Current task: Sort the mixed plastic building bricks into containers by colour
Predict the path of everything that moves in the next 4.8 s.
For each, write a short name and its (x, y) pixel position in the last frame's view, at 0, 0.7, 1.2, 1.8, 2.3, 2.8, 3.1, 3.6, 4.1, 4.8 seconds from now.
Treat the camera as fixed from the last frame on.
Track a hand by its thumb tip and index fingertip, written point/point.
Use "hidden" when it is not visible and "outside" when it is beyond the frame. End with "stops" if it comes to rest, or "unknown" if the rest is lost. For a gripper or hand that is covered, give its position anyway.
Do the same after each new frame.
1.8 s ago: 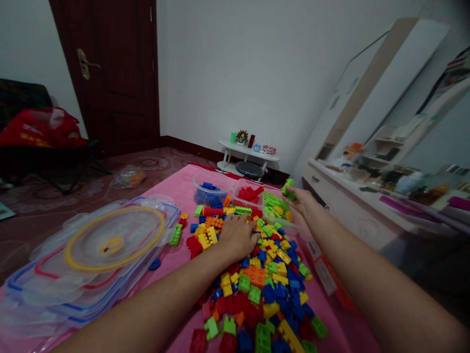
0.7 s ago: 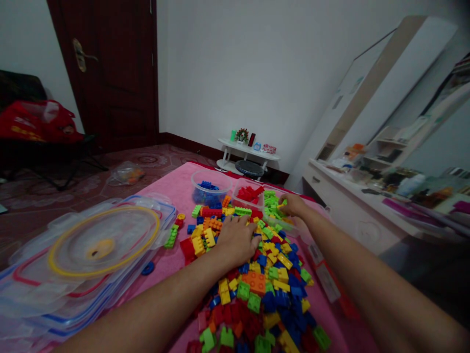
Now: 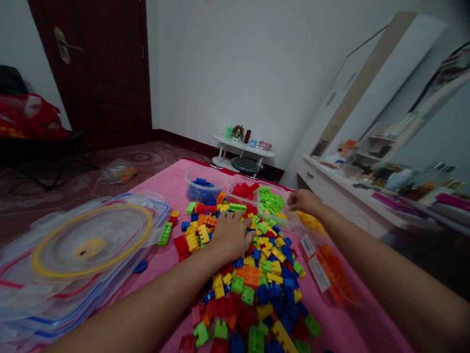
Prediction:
bunch of red bricks: (206, 209) (206, 209) (206, 209) (206, 209) (206, 209) (206, 209) (209, 208) (216, 205) (224, 202) (237, 219)
left hand: (257, 232)/(252, 223) (257, 232)/(252, 224) (256, 231)/(251, 223) (256, 231)/(252, 224) (256, 232)/(252, 224) (258, 225)/(254, 223) (243, 202)/(247, 205) (210, 209)/(217, 207) (237, 189)/(234, 200) (222, 256)/(224, 244)
right hand: (292, 209)/(291, 205) (276, 211)/(276, 207) (271, 213)/(271, 206) (268, 210)/(277, 213) (307, 192)/(314, 190) (258, 223)/(257, 219) (265, 222)/(263, 221) (242, 250)/(231, 238) (228, 269)/(220, 256) (250, 244)/(242, 239)

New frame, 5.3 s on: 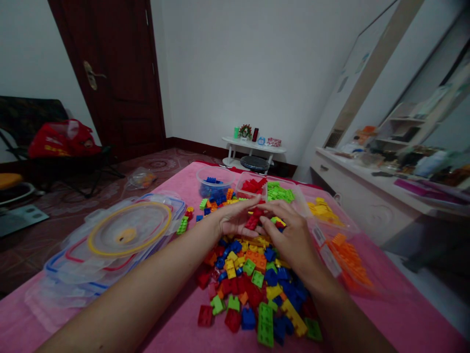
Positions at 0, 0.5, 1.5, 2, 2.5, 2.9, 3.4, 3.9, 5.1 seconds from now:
bunch of red bricks: (253, 220) (245, 183) hidden hidden hidden hidden hidden hidden hidden
bunch of blue bricks: hidden hidden (290, 232) (277, 210) (262, 216) (222, 168) hidden hidden hidden
long green brick: (247, 202) (247, 202) (247, 202) (247, 202) (247, 202) (247, 202) (247, 202) hidden (262, 208)
left hand: (264, 197)/(270, 214) (250, 172)/(250, 171) (264, 225)/(267, 221) (265, 205)/(268, 205) (271, 203)/(275, 206) (232, 163)/(231, 161) (247, 193)/(250, 194) (248, 204)/(246, 204) (266, 204)/(262, 212)
right hand: (267, 215)/(258, 209) (311, 195)/(304, 188) (289, 237)/(287, 229) (282, 215)/(277, 207) (285, 206)/(280, 199) (297, 202)/(291, 196) (286, 219)/(278, 211) (277, 226)/(270, 223) (283, 215)/(279, 210)

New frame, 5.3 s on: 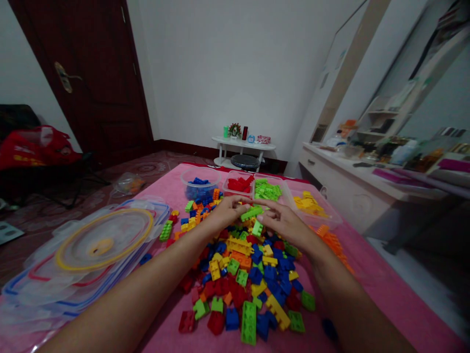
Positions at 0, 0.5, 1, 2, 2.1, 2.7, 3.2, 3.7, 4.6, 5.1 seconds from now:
long green brick: (251, 213) (263, 224) (270, 190) hidden hidden hidden hidden hidden hidden hidden
left hand: (253, 206)/(253, 204) (240, 199)/(245, 197) (237, 198)/(243, 195) (232, 216)/(245, 211) (233, 215)/(244, 213) (249, 206)/(245, 200) (244, 207)/(243, 204) (244, 206)/(245, 204) (252, 229)/(256, 222) (252, 228)/(256, 225)
right hand: (258, 216)/(252, 206) (264, 214)/(261, 213) (272, 186)/(273, 186) (265, 228)/(256, 221) (266, 227)/(258, 221) (244, 208)/(245, 193) (252, 209)/(252, 203) (245, 208)/(246, 203) (307, 191)/(305, 189) unknown

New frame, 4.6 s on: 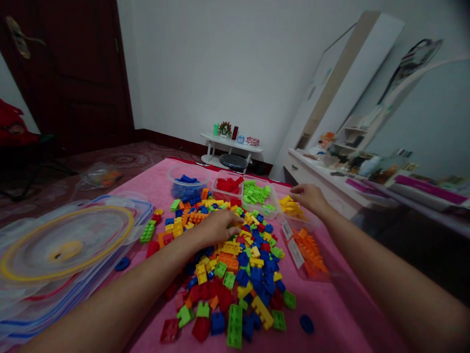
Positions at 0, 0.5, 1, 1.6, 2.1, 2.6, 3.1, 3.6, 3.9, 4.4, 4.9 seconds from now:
long yellow brick: (230, 248) (230, 248) (230, 248) (230, 248) (230, 248) (228, 224) (226, 204) (221, 200) (216, 193) (207, 189) hidden
left hand: (240, 230)/(244, 224) (241, 229)/(244, 227) (241, 229)/(243, 227) (238, 232)/(239, 230) (224, 228)/(236, 229) (229, 250)/(238, 233) (235, 211)/(234, 205) (232, 206)/(231, 200) (228, 199)/(225, 192) (217, 195)/(215, 184) (205, 216)/(201, 211)

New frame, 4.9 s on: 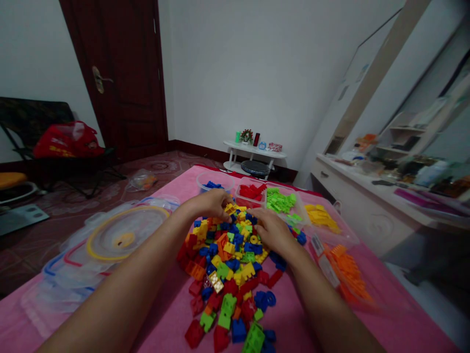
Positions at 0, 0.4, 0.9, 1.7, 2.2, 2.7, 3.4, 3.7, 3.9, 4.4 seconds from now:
handful of blue bricks: hidden hidden hidden (234, 200) (236, 215) (235, 213) (246, 211) (238, 200) (234, 194) hidden
left hand: (230, 221)/(226, 216) (233, 235)/(232, 228) (250, 209)/(242, 213) (241, 193)/(244, 196) (241, 229)/(241, 223) (234, 223)/(237, 218) (247, 193)/(257, 206) unknown
right hand: (258, 226)/(246, 211) (258, 228)/(249, 221) (263, 220)/(255, 215) (269, 227)/(259, 220) (262, 222)/(266, 220) (254, 226)/(249, 218) (252, 206)/(252, 197) (256, 207)/(257, 201) (262, 211)/(261, 205) (243, 226)/(240, 218)

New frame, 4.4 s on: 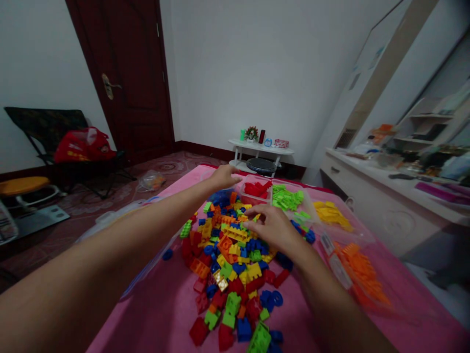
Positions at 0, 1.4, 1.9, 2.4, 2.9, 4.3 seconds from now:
long narrow yellow brick: (234, 232) (347, 196) hidden hidden hidden hidden
left hand: (241, 180)/(240, 176) (256, 223)/(252, 222) stops
right hand: (247, 224)/(244, 217) (348, 197)/(359, 187) (288, 222)/(281, 214) (292, 223)/(283, 215) (284, 224)/(282, 224) (288, 208)/(285, 200)

